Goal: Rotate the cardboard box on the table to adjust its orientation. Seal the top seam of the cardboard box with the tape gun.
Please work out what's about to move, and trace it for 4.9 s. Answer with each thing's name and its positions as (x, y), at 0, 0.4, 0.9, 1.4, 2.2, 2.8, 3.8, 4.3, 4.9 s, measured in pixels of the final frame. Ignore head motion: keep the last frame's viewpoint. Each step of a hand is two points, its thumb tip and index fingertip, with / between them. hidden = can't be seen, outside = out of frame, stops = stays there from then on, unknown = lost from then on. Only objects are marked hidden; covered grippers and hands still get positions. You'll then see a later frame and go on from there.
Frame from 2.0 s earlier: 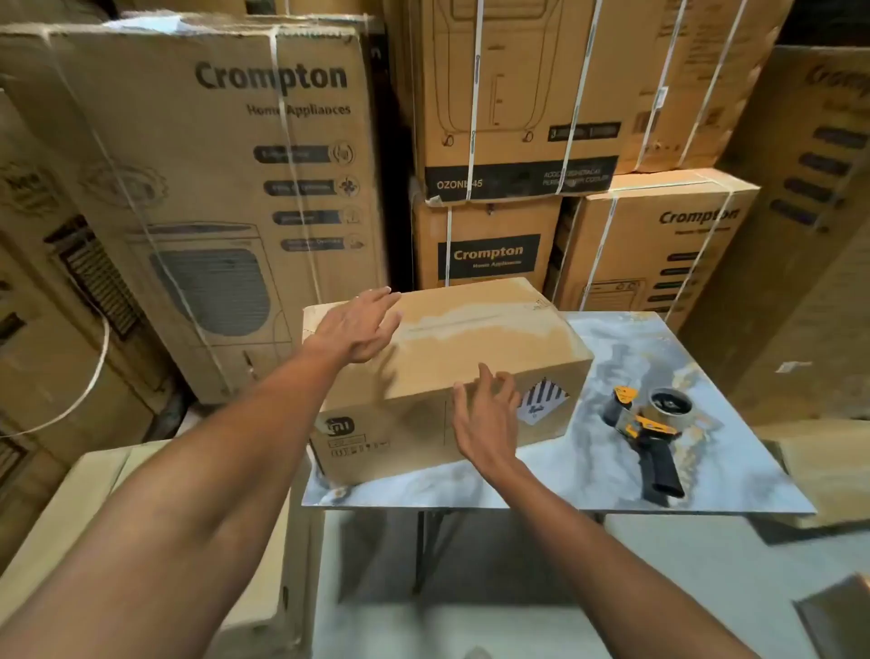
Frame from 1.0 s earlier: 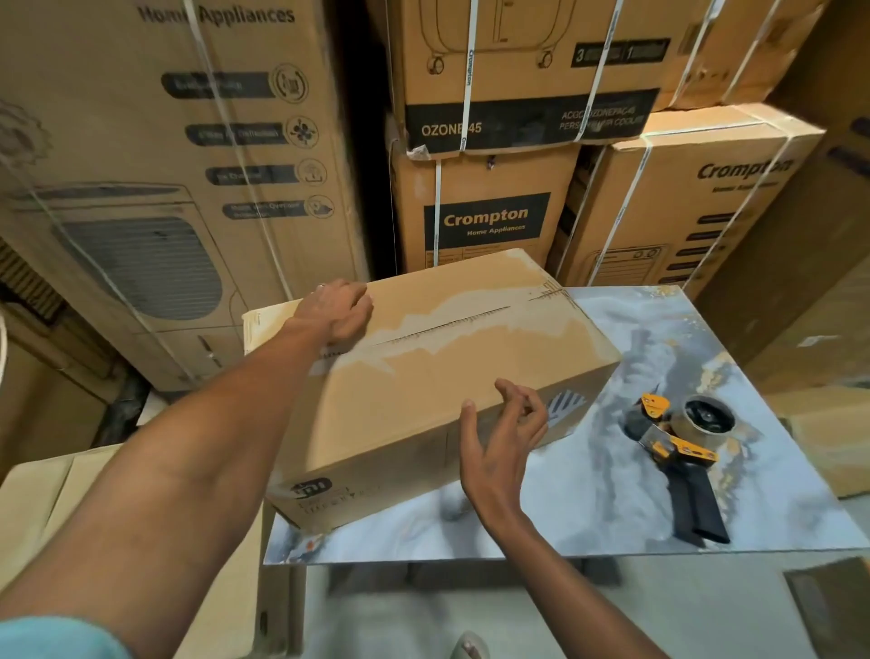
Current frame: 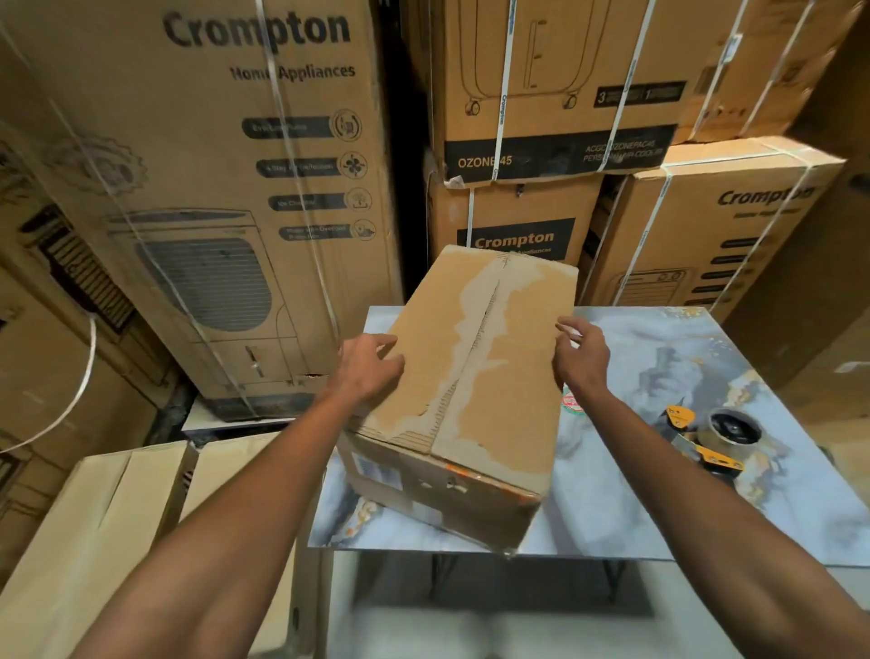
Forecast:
brown cardboard box with torn seam: (459, 387) (460, 387) (504, 388) (503, 400) (508, 393) stops
orange and black tape gun: (712, 448) (712, 448) (712, 448) (712, 448) (712, 455) (703, 445) (594, 254) (547, 209) (516, 223)
left hand: (401, 357)/(391, 338) (393, 371)/(378, 355) (439, 399)/(417, 388) (441, 414)/(422, 373) (514, 351)/(507, 346) (508, 336)/(510, 320) (553, 251)/(539, 218) (479, 242)/(494, 225) (471, 247)/(489, 254)
right hand: (563, 338)/(559, 324) (531, 399)/(552, 379) (577, 381)/(588, 359) (586, 395)/(596, 373) (702, 486)/(749, 479) (680, 470)/(693, 462) (591, 288)/(596, 259) (536, 238)/(542, 205) (511, 253)/(516, 221)

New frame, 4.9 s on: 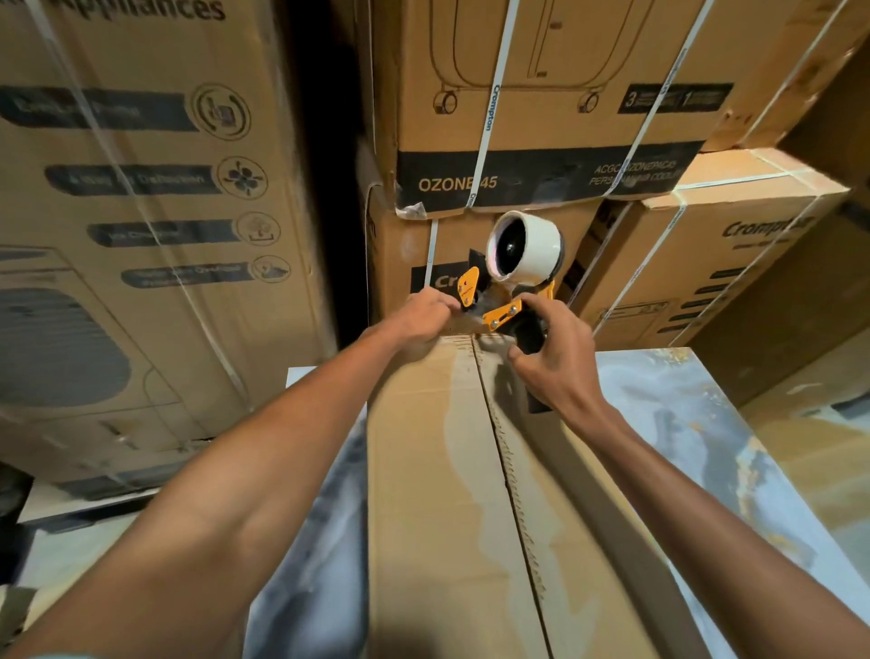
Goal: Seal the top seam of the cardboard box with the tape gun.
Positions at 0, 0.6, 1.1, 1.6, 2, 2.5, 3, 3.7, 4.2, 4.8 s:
brown cardboard box with torn seam: (510, 496) (510, 496) (510, 496) (510, 496) (510, 496) (510, 496) (498, 514) (501, 538) (504, 544) (505, 550)
orange and black tape gun: (517, 296) (500, 305) (491, 312) (494, 317) (495, 328) (513, 378) (538, 439) (558, 501) (582, 569) (587, 626)
left hand: (441, 315)/(466, 322) (449, 333)/(438, 338) (443, 340)/(443, 353) (436, 339)/(446, 355) (439, 340)/(450, 352) (442, 340)/(464, 361) (456, 365)/(480, 350) (469, 383)/(477, 356) (482, 426)/(498, 399) (476, 449)/(485, 434)
right hand: (513, 350)/(520, 299) (501, 372)/(502, 320) (490, 396)/(480, 340) (488, 402)/(482, 341) (492, 423)/(482, 358) (501, 469)/(495, 396) (519, 537)/(511, 453) (529, 591)/(514, 496) outside/(530, 548) outside/(530, 587)

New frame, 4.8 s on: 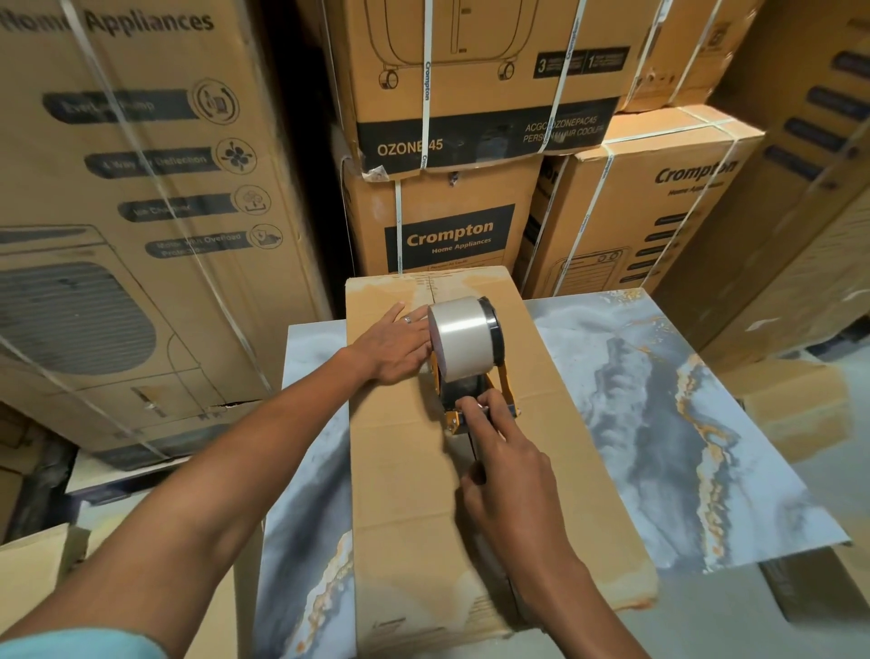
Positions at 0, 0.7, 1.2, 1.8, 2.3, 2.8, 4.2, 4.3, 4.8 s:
brown cardboard box with torn seam: (473, 446) (476, 451) (475, 461) (470, 462) (466, 472) (468, 482) (473, 470) (474, 449) (471, 430)
orange and black tape gun: (468, 380) (489, 438) (499, 447) (505, 508) (520, 562) (521, 583) (580, 649) (570, 592) (565, 570)
left hand: (430, 344)/(441, 338) (445, 366)/(461, 339) (445, 397)/(458, 376) (448, 393)/(463, 363) (459, 432)/(477, 396) (457, 451)/(475, 413) (487, 587)/(497, 482) (485, 543)/(495, 454) (481, 514)/(494, 450)
right hand: (478, 481)/(455, 403) (499, 559)/(475, 463) (498, 559)/(487, 465) (517, 645)/(496, 539) outside/(510, 597) outside/(509, 625) outside outside/(559, 621) outside/(554, 613)

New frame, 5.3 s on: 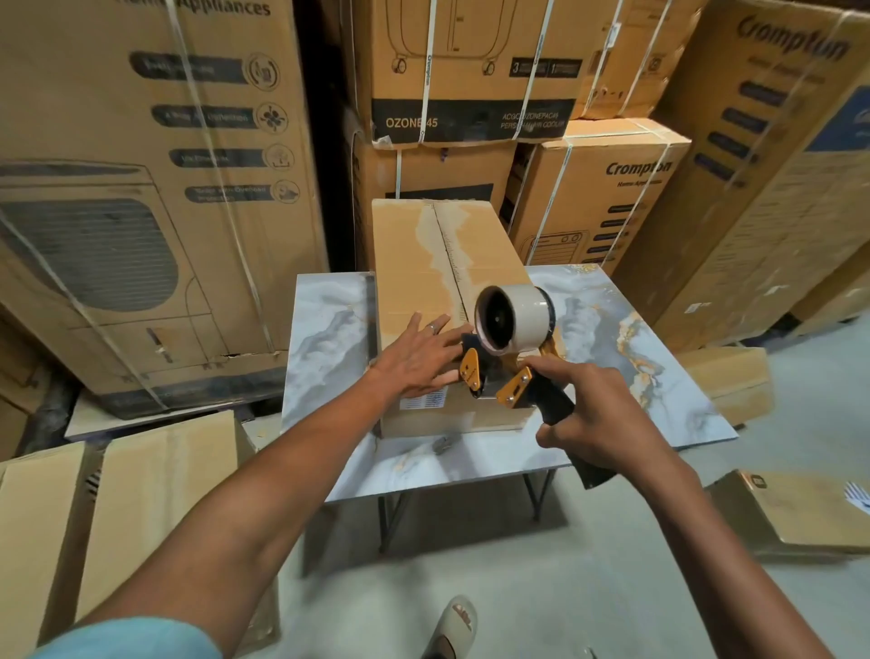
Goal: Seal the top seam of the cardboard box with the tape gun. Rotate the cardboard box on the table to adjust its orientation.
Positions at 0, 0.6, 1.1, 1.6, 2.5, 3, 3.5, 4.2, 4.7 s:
orange and black tape gun: (514, 360) (519, 359) (519, 357) (523, 358) (509, 449) (567, 451) (617, 415) (594, 391) (597, 385)
left hand: (459, 375)/(465, 346) (462, 368)/(462, 314) (456, 364)/(460, 343) (459, 354)/(460, 344) (456, 385)/(479, 345) (454, 391)/(487, 350) (447, 414)/(490, 363) (457, 358)/(448, 317) (456, 358)/(449, 316)
right hand: (545, 435)/(520, 370) (544, 432)/(529, 356) (547, 426)/(526, 353) (550, 423)/(529, 350) (563, 525)/(526, 474) (577, 519)/(574, 469) (601, 444)/(608, 425) (575, 416)/(585, 402) (562, 329)/(559, 336)

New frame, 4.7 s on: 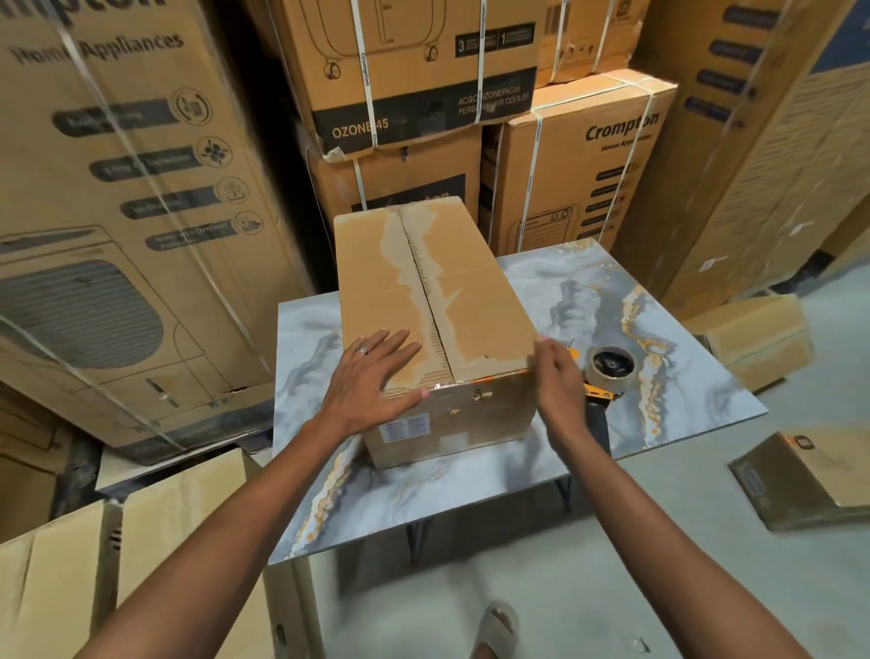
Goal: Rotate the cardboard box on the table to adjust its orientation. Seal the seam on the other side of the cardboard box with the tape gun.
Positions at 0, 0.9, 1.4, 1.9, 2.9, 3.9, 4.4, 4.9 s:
brown cardboard box with torn seam: (435, 329) (373, 346) (373, 345) (369, 374) (358, 366) stops
orange and black tape gun: (598, 387) (598, 387) (598, 387) (598, 387) (598, 387) (587, 379) (588, 299) (557, 248)
left hand: (427, 388)/(417, 339) (371, 344)/(367, 319) (365, 355)/(357, 327) (439, 392)/(411, 357) (471, 324)/(458, 292) (472, 323)/(458, 292) (472, 308)/(457, 279) (524, 256)/(498, 220)
right hand: (540, 336)/(543, 340) (392, 380)/(428, 335) (394, 430)/(405, 345) (493, 429)/(459, 344) (521, 302)/(522, 303) (574, 410)/(589, 394) (582, 337)/(586, 314) (553, 295)/(556, 260)

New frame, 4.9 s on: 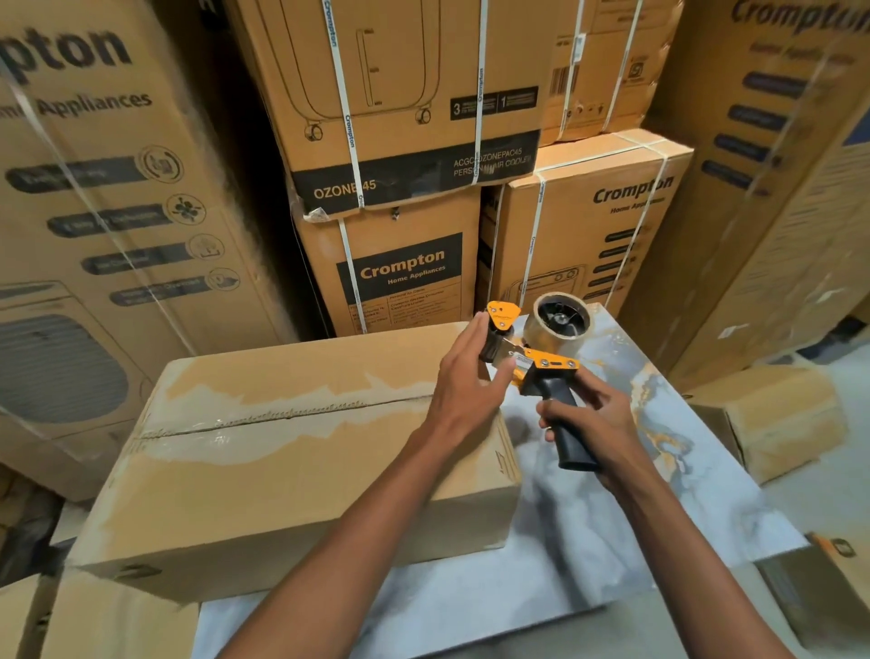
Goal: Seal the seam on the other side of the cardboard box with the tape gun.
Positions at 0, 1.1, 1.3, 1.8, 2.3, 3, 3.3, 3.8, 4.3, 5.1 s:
orange and black tape gun: (546, 359) (504, 269) (498, 276) (487, 292) (480, 294) (487, 319) (499, 341) (506, 348) (509, 358) (530, 407)
left hand: (509, 359)/(481, 312) (441, 307)/(429, 276) (445, 312)/(435, 263) (447, 322)/(447, 282) (452, 324)/(456, 331) (452, 322)/(455, 329) (451, 321)/(456, 325) (457, 351)/(476, 327) stops
right hand: (542, 411)/(546, 369) (508, 324)/(513, 271) (504, 329)/(507, 282) (496, 347)/(499, 301) (487, 356)/(483, 319) (500, 394)/(488, 340) (508, 426)/(503, 361) (507, 430)/(505, 364) (507, 440)/(508, 376) (530, 500)/(526, 433)

